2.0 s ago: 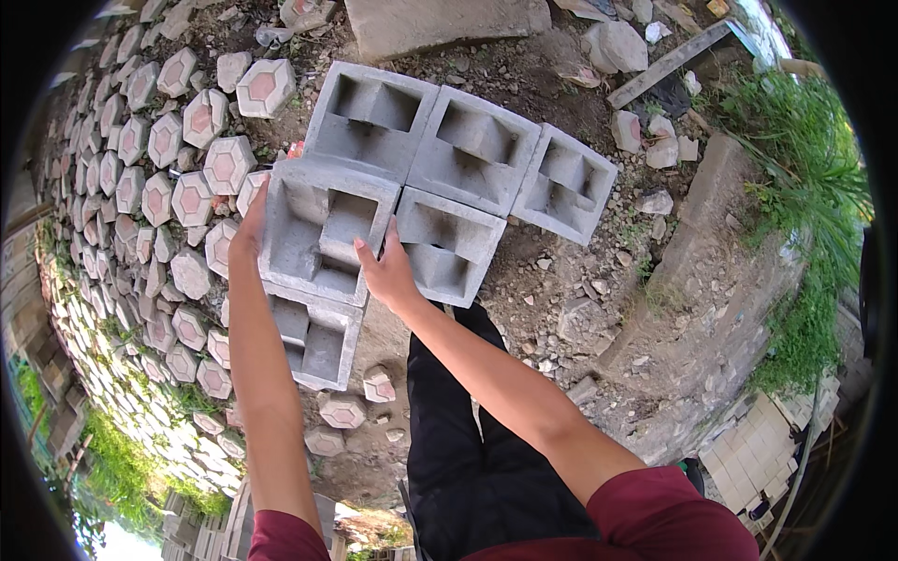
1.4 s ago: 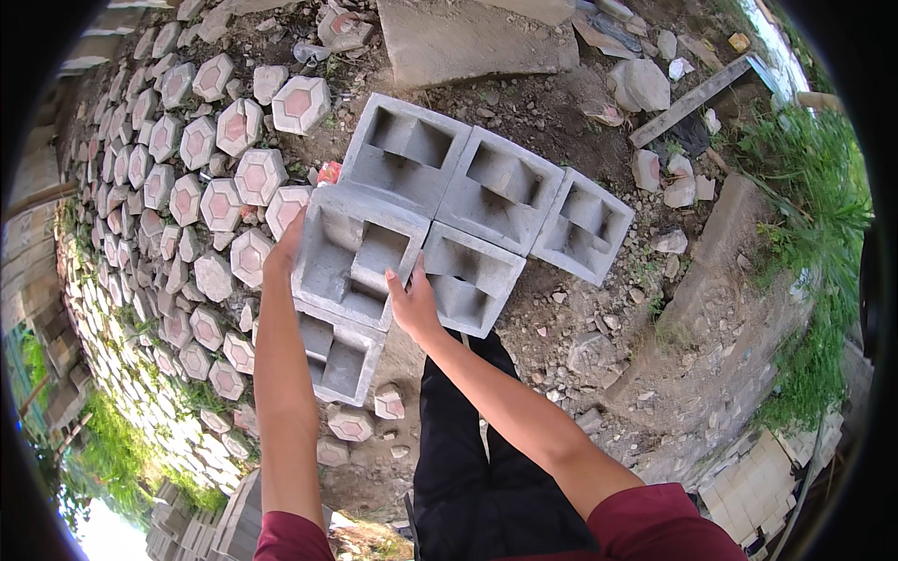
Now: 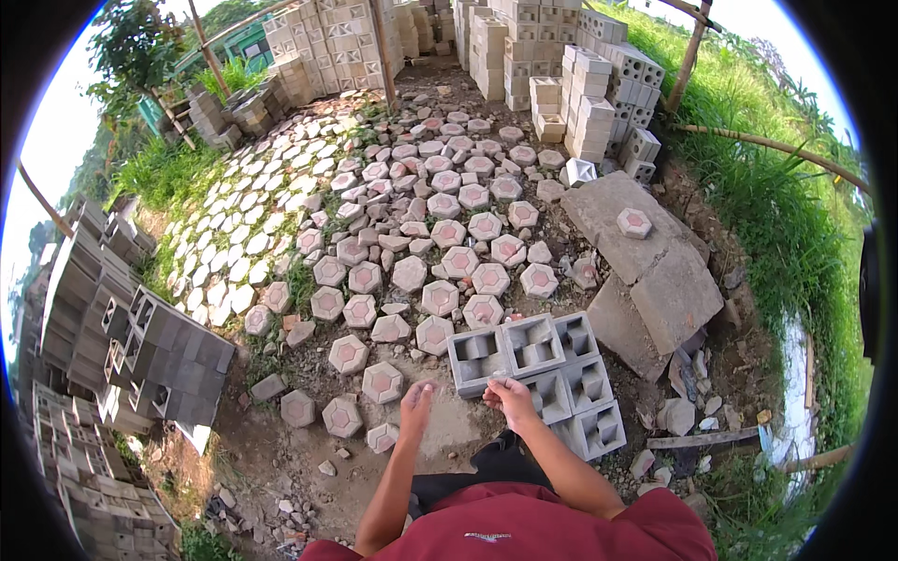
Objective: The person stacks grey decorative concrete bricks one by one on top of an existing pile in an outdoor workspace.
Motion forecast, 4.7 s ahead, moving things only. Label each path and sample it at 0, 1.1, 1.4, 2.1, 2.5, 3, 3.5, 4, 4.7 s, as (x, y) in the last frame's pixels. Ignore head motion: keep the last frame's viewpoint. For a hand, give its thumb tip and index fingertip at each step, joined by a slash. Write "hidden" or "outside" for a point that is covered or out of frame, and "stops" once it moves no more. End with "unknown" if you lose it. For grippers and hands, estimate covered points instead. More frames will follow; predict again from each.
grey concrete brick with curved recesses: hidden (160, 398) (160, 398) (160, 398) (160, 398) (165, 400) (167, 402) (167, 416) (138, 422)
left hand: (428, 387)/(435, 382) (263, 552)/(266, 544) (216, 518)/(220, 512) (146, 453)/(150, 449) (141, 430)/(147, 428) (161, 420)/(173, 424) (162, 421)/(175, 424) (166, 424)/(173, 434) (138, 408)/(151, 417)
right hand: (494, 381)/(492, 388) (253, 511)/(260, 514) (209, 473)/(215, 477) (148, 425)/(155, 428) (150, 412)/(156, 415) (171, 405)/(183, 402) (176, 411)/(185, 405) (175, 427)/(184, 423) (147, 435)/(156, 433)

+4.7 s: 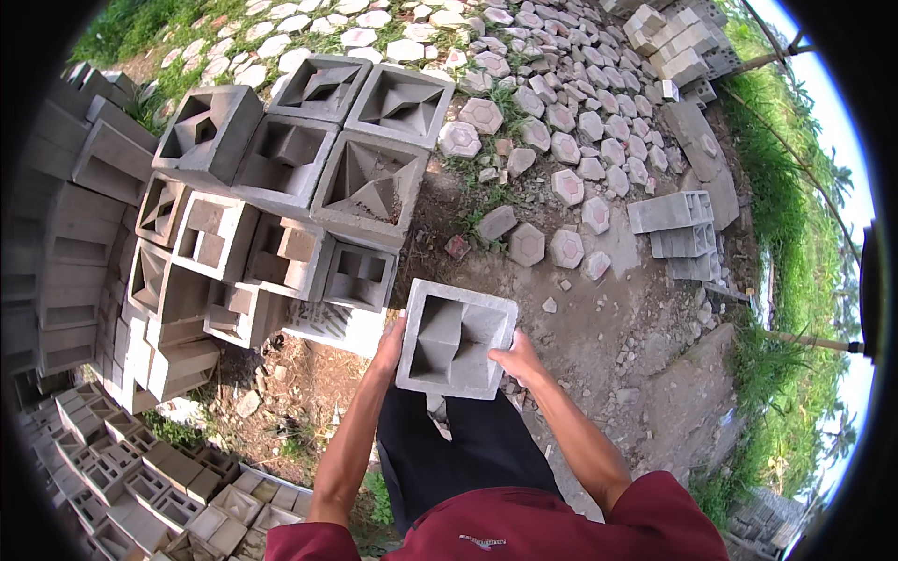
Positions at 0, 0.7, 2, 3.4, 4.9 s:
grey concrete brick with curved recesses: (456, 339) (592, 364) (732, 320) (765, 276) (719, 217)
left hand: (399, 313)/(408, 319) (559, 304)/(553, 317) (728, 280)/(719, 293) (758, 256)/(750, 262) (709, 230)/(709, 224)
right hand: (492, 353)/(499, 336) (638, 380)/(607, 364) (726, 343)/(722, 341) (761, 292)/(760, 289) (722, 224)/(718, 220)

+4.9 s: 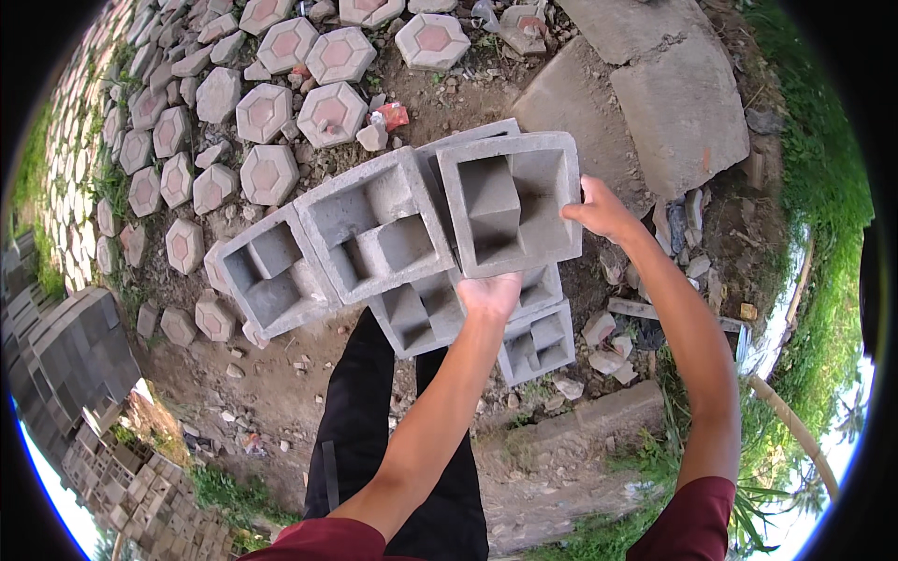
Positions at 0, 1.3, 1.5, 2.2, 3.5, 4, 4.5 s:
grey concrete brick with curved recesses: (511, 202) (482, 187) (488, 187) (481, 183) (474, 180) (484, 178) (344, 270)
left hand: (467, 252)/(479, 225) (458, 249)/(474, 225) (454, 279)/(480, 290) (426, 158)/(422, 136) (429, 161)/(425, 145) (436, 152)/(421, 128) (295, 361)/(329, 346)
right hand: (564, 210)/(560, 189) (528, 180)/(545, 164) (571, 221)/(584, 226) (462, 230)/(483, 231) (463, 240)/(486, 237) (474, 229)/(475, 232) (447, 378)/(435, 365)

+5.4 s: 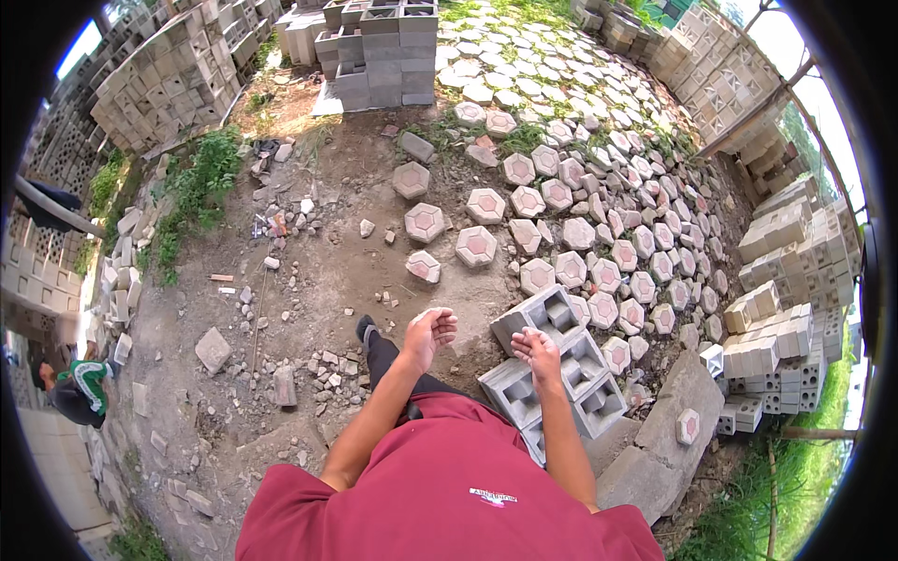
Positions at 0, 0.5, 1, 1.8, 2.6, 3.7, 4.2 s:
left hand: (437, 310)/(448, 313) (264, 229)/(274, 229) (247, 179)/(255, 176) (260, 88)/(264, 88) (269, 24)/(273, 25) outside/(298, 0) (317, 37)/(314, 45)
right hand: (531, 331)/(523, 331) (330, 212)/(327, 216) (305, 151)/(302, 158) (296, 72)/(296, 77) (305, 19)/(304, 23) (316, 8)/(315, 12) (328, 43)/(336, 53)

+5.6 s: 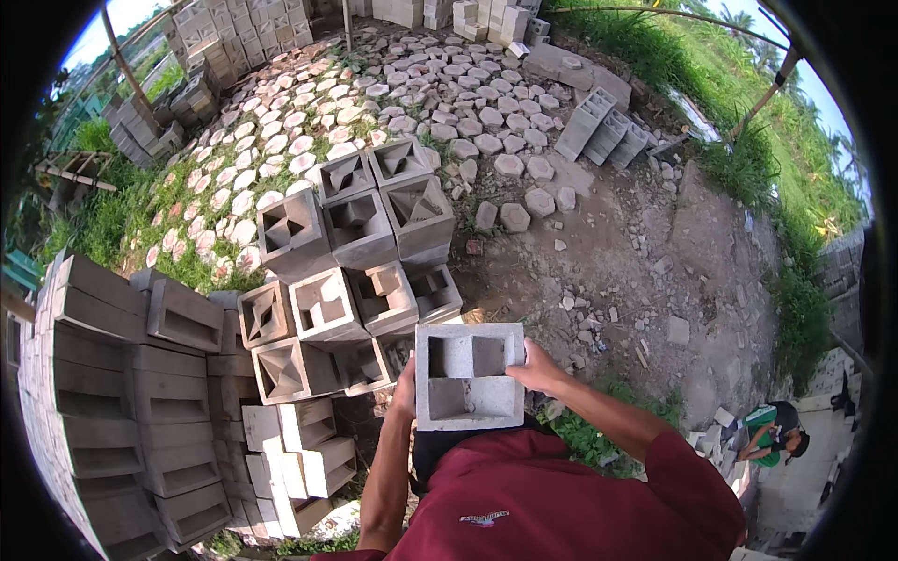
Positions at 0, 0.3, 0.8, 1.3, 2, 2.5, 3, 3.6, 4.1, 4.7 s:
grey concrete brick with square recesses: (470, 376) (531, 363) (617, 311) (640, 222) (659, 166) (675, 153) (676, 129) (662, 108) (637, 110) (619, 114)
left hand: (414, 354)/(439, 352) (476, 335)/(494, 337) (583, 274)/(595, 283) (616, 184)/(623, 202) (639, 140)/(642, 156) (655, 134)/(659, 145) (660, 112)/(664, 121) (645, 95)/(648, 101) (622, 107)/(624, 111) (609, 115)/(605, 117)
right hand: (509, 369)/(514, 349) (594, 355)/(565, 354) (651, 322)/(633, 316) (666, 252)/(651, 244) unknown

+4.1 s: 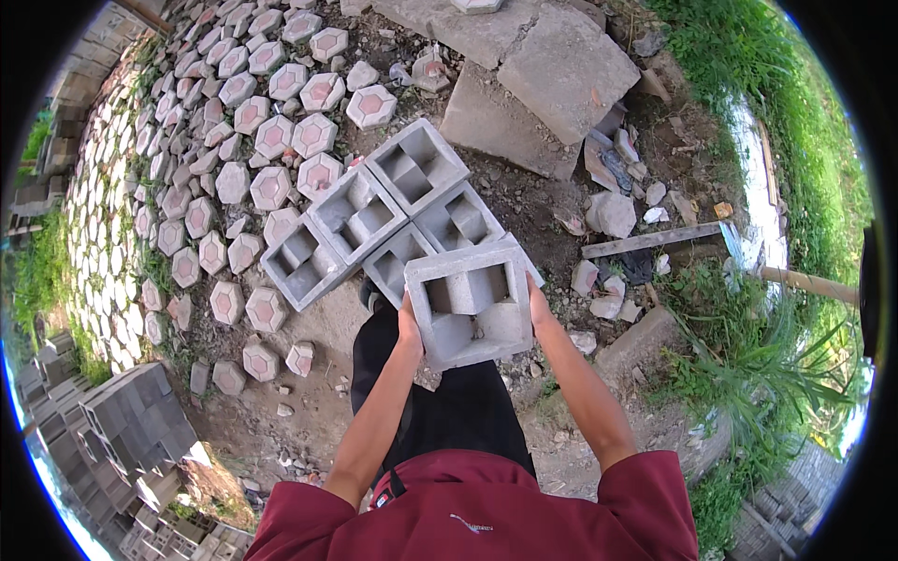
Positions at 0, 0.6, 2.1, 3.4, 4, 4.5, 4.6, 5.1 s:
grey concrete brick with square recesses: (470, 304) (468, 236) (463, 220) (463, 220) hidden hidden hidden hidden
left hand: (408, 287)/(430, 283) (421, 242)/(421, 236) (403, 238)/(415, 239) (282, 466)/(289, 454) (282, 504)/(281, 494) (263, 533)/(261, 525) (262, 546)/(260, 538) (255, 550)/(253, 543)
right hand: (525, 268)/(502, 270) (503, 197)/(489, 203) (516, 186)/(513, 195) (297, 442)/(301, 444) (244, 458)/(254, 456) (231, 499)/(238, 495) (228, 513)/(233, 509) (216, 525)/(221, 523)

